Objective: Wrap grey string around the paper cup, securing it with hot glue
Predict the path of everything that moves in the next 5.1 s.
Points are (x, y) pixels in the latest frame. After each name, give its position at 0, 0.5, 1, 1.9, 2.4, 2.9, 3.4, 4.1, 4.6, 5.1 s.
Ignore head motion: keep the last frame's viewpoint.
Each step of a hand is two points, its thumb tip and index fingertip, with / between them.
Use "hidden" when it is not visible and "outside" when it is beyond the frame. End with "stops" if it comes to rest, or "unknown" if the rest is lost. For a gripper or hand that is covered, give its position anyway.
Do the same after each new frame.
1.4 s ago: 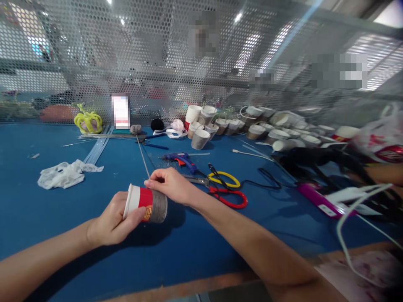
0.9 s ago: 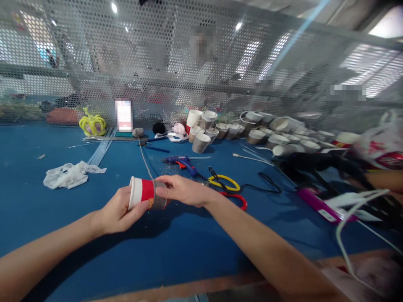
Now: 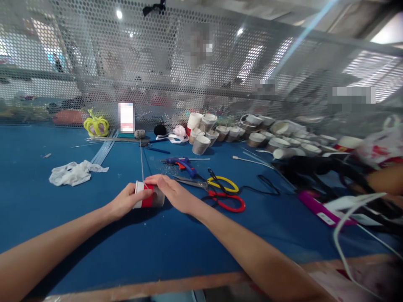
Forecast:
blue hot glue gun: (181, 163) (181, 161) (176, 154) (175, 181) (178, 183) (176, 189) (175, 193) (174, 197) (173, 199) (175, 193)
left hand: (153, 191)/(150, 199) (150, 187)/(149, 199) (150, 187)/(148, 200) (147, 184)/(143, 196) stops
right hand: (158, 177)/(143, 185) (180, 160)/(183, 161) (181, 164)/(182, 158) (173, 193)/(176, 201) (176, 194)/(183, 207) (176, 199)/(181, 203) (176, 203)/(179, 205) (177, 204)/(181, 207) (178, 204)/(182, 208) (178, 200)/(181, 204)

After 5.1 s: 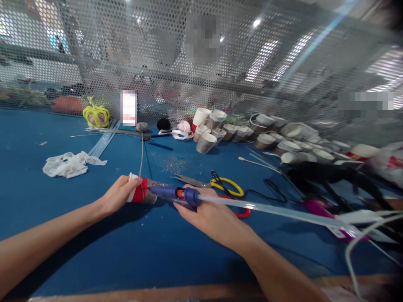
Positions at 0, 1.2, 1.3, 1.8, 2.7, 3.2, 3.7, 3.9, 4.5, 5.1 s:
blue hot glue gun: (177, 195) (176, 181) (176, 181) (177, 182) (177, 188) (174, 200) (178, 185) (177, 180) (176, 178) (187, 160)
left hand: (145, 180)/(146, 193) (144, 180)/(137, 195) (144, 180)/(137, 196) (143, 180)/(137, 195) (144, 180)/(145, 195) (144, 179)/(142, 194) (145, 181)/(140, 197) stops
right hand: (179, 202)/(182, 207) (177, 192)/(186, 202) (177, 192)/(187, 205) (178, 193)/(186, 205) (180, 199)/(181, 203) (180, 208)/(183, 213) (180, 196)/(184, 205) (177, 192)/(189, 206) (176, 191)/(187, 204) (185, 167)/(188, 171)

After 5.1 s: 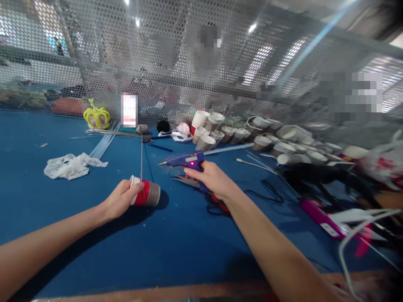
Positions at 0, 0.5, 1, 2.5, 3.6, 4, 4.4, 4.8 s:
red and white paper cup: (145, 193) (144, 193) (147, 195) (148, 205) (150, 207) stops
blue hot glue gun: (187, 161) (179, 157) (183, 162) stops
grey string: (142, 165) (140, 165) hidden (160, 164) (154, 167) (153, 167) stops
left hand: (144, 183)/(139, 198) (144, 183)/(144, 198) (146, 187)/(139, 202) (150, 191)/(142, 205) (147, 202)/(139, 218) (147, 200)/(138, 217) (147, 199)/(137, 215) (145, 196)/(136, 214)
right hand: (185, 169)/(188, 172) (177, 159)/(182, 170) unknown

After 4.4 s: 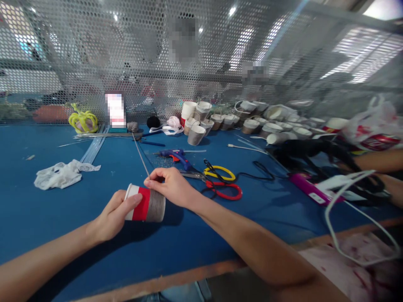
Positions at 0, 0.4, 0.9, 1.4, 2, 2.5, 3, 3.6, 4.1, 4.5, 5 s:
red and white paper cup: (145, 205) (145, 205) (136, 189) (138, 189) (137, 189) (139, 191) (139, 189) stops
blue hot glue gun: (176, 155) (176, 155) (176, 155) (176, 155) (176, 155) (176, 155) (174, 153) (171, 164) (170, 179) (169, 185) (168, 187)
grey string: (144, 164) (143, 166) (137, 161) (137, 161) (134, 162) stops
left hand: (142, 196)/(134, 213) (140, 193)/(134, 212) (132, 175)/(133, 182) (134, 177)/(140, 186) (137, 177)/(137, 190) (139, 181)/(138, 194) (140, 182)/(138, 195) (136, 178)/(134, 193) stops
right hand: (146, 184)/(147, 186) (145, 187)/(147, 188) (141, 191)/(142, 173) (140, 195)/(142, 179) (140, 196)/(136, 177) (162, 155)/(152, 168) (173, 153)/(174, 149) (172, 181)/(169, 184) (171, 189)/(179, 199) (171, 194)/(174, 196) (174, 194)/(177, 198)

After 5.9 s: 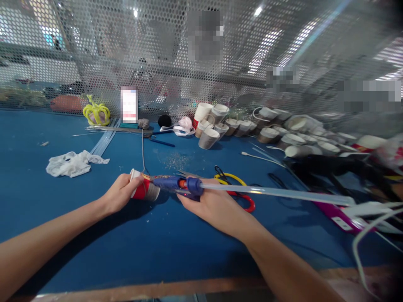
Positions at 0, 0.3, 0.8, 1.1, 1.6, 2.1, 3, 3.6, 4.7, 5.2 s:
blue hot glue gun: (179, 185) (180, 188) (181, 182) (181, 181) (180, 180) (179, 181) (179, 193) (179, 187) (178, 176) (179, 176)
left hand: (144, 176)/(142, 192) (144, 178)/(144, 193) (145, 178)/(138, 194) (144, 179)/(138, 195) (144, 179)/(136, 195) (143, 178)/(137, 195) (144, 177)/(145, 192) (145, 177)/(141, 192) (143, 180)/(133, 195) (143, 181)/(134, 196)
right hand: (184, 193)/(186, 196) (186, 197)/(189, 200) (184, 193)/(187, 197) (185, 192)/(191, 199) (184, 190)/(190, 197) (185, 192)/(189, 197) (185, 199)/(189, 206) (186, 195)/(189, 200) (180, 185)/(189, 197) (181, 187)/(191, 198)

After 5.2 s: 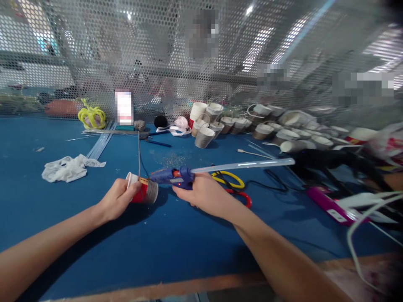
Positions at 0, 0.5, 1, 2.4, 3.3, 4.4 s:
red and white paper cup: (142, 190) (142, 190) (142, 190) (148, 198) (147, 199) (145, 202)
blue hot glue gun: (174, 176) (176, 178) (176, 184) (181, 158) stops
grey string: (139, 160) (140, 161) (139, 161) (143, 158) (154, 154) (147, 160)
left hand: (140, 182)/(131, 197) (141, 182)/(133, 197) (140, 181)/(137, 197) (142, 197)/(135, 212) (143, 192)/(135, 209) (140, 197)/(135, 217)
right hand: (177, 187)/(187, 197) (179, 188)/(188, 197) (183, 195)/(183, 198) (135, 175)/(138, 178) (151, 161)/(154, 170) (145, 177)/(151, 184)

